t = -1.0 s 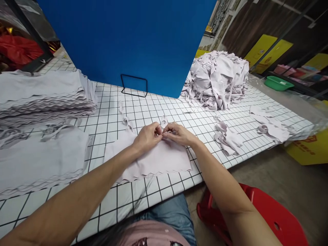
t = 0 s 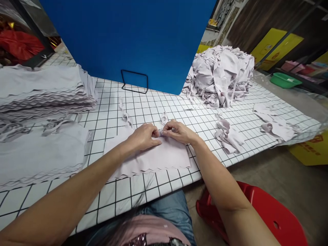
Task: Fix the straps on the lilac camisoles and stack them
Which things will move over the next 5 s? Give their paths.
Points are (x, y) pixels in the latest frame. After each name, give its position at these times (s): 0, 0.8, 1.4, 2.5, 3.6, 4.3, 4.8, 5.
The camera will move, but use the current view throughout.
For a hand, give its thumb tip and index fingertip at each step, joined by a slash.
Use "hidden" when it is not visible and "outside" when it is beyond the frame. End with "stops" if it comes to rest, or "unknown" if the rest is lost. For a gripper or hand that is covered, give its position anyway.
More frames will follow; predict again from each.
left hand: (160, 142)/(157, 139) (163, 141)/(158, 143) (164, 141)/(158, 144) (161, 142)/(158, 144) (163, 141)/(160, 144) (163, 141)/(160, 143) (164, 140)/(162, 130) (165, 140)/(168, 131)
right hand: (164, 132)/(165, 135) (162, 136)/(161, 138) (163, 137)/(162, 138) (162, 137)/(162, 138) (164, 136)/(165, 140) (169, 133)/(171, 136) (162, 112)/(167, 113) (163, 112)/(168, 114)

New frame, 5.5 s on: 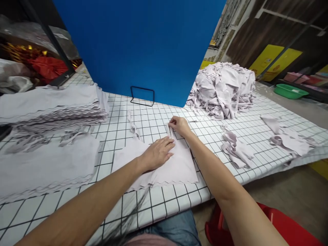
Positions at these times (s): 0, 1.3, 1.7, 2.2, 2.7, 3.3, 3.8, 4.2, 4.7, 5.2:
lilac camisole: (158, 167) (148, 167) (148, 167) (148, 165) (147, 164) (145, 166) stops
left hand: (172, 154)/(176, 147) (137, 139)/(133, 142) (136, 139)/(133, 142) (136, 139)/(133, 142) (135, 138)/(133, 142) (134, 139)/(133, 142) (135, 138)/(132, 143) (131, 133)/(131, 134) (142, 141)/(142, 145) (141, 154)/(138, 154)
right hand: (169, 125)/(170, 125) (132, 113)/(136, 118) (139, 143)/(140, 145) (142, 144)/(145, 143) (138, 139)/(137, 144) (141, 156)/(143, 162) (154, 163)/(154, 165) (140, 135)/(145, 137) (140, 135)/(145, 139) (138, 146)/(145, 148)

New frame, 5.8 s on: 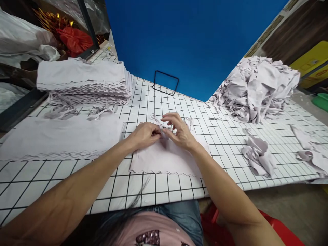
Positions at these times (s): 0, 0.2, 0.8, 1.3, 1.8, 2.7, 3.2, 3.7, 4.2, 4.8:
left hand: (160, 135)/(159, 139) (157, 137)/(158, 141) (161, 135)/(160, 140) (161, 143)/(157, 143) (163, 143)/(159, 145) (162, 143)/(157, 145) (163, 143)/(160, 145) (161, 143)/(155, 144) (161, 144)/(155, 144) (163, 135)/(165, 127)
right hand: (163, 130)/(160, 122) (161, 135)/(155, 128) (162, 134)/(163, 135) (164, 136)/(165, 138) (164, 139)/(165, 141) (164, 138)/(165, 141) (166, 138)/(168, 142) (162, 120)/(159, 123) (148, 112)/(157, 110) (160, 110)/(159, 109)

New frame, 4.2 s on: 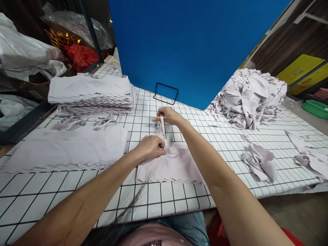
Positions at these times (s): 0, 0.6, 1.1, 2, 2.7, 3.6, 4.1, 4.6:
lilac camisole: (169, 163) (170, 162) (178, 161) (184, 165) (184, 162) (160, 174) stops
lilac camisole: (259, 161) (259, 161) (259, 161) (259, 161) (259, 161) (254, 156) (190, 162) (192, 160)
left hand: (165, 152)/(159, 153) (166, 144)/(167, 135) (166, 145)/(166, 134) (164, 141)/(163, 131) (163, 142)/(162, 132) (172, 144)/(170, 135) (188, 157)/(182, 154) (186, 152)/(180, 149)
right hand: (152, 121)/(159, 119) (162, 119)/(161, 118) (199, 173)/(195, 157) (208, 155)/(207, 148) (210, 148)/(211, 150) (266, 163)/(265, 164) (222, 149)/(214, 149) (224, 150)/(220, 155)

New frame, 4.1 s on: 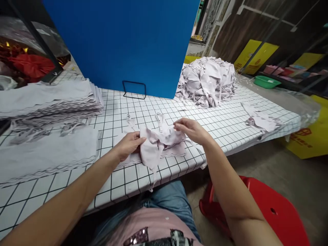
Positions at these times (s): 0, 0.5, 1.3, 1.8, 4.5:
lilac camisole: (160, 142) (161, 140) (162, 139) (160, 143) (134, 166)
left hand: (152, 136)/(151, 137) (149, 133)/(146, 133) (139, 126)/(132, 130) (138, 134)/(140, 128) unknown
right hand: (176, 123)/(173, 125) (178, 123)/(178, 129) (187, 114)/(187, 118) (181, 126)/(182, 128) (189, 166)/(188, 163)

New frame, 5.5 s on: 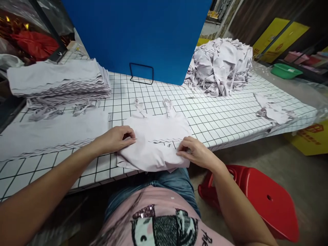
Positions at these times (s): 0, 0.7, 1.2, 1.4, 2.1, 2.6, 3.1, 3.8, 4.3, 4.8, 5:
lilac camisole: (154, 155) (161, 142) (155, 135) (152, 133) (179, 120) (178, 126) (160, 133) (162, 134) (163, 134) (163, 118) (160, 106)
left hand: (136, 142)/(133, 140) (112, 109)/(111, 111) (141, 115)/(145, 120) (147, 108)/(153, 114) (190, 82)/(189, 103) (171, 129)/(169, 132) (136, 120)/(131, 118) (135, 138)/(138, 137) (137, 140)/(141, 139) (123, 98)/(125, 96) (109, 74)/(113, 73)
right hand: (178, 154)/(179, 151) (218, 138)/(216, 141) (180, 132)/(176, 136) (167, 143)/(160, 145) (182, 103)/(188, 97) (206, 85)/(209, 94) (188, 123)/(190, 123) (193, 133)/(190, 132) (194, 137)/(192, 135) (208, 119)/(207, 118) (218, 111)/(211, 107)

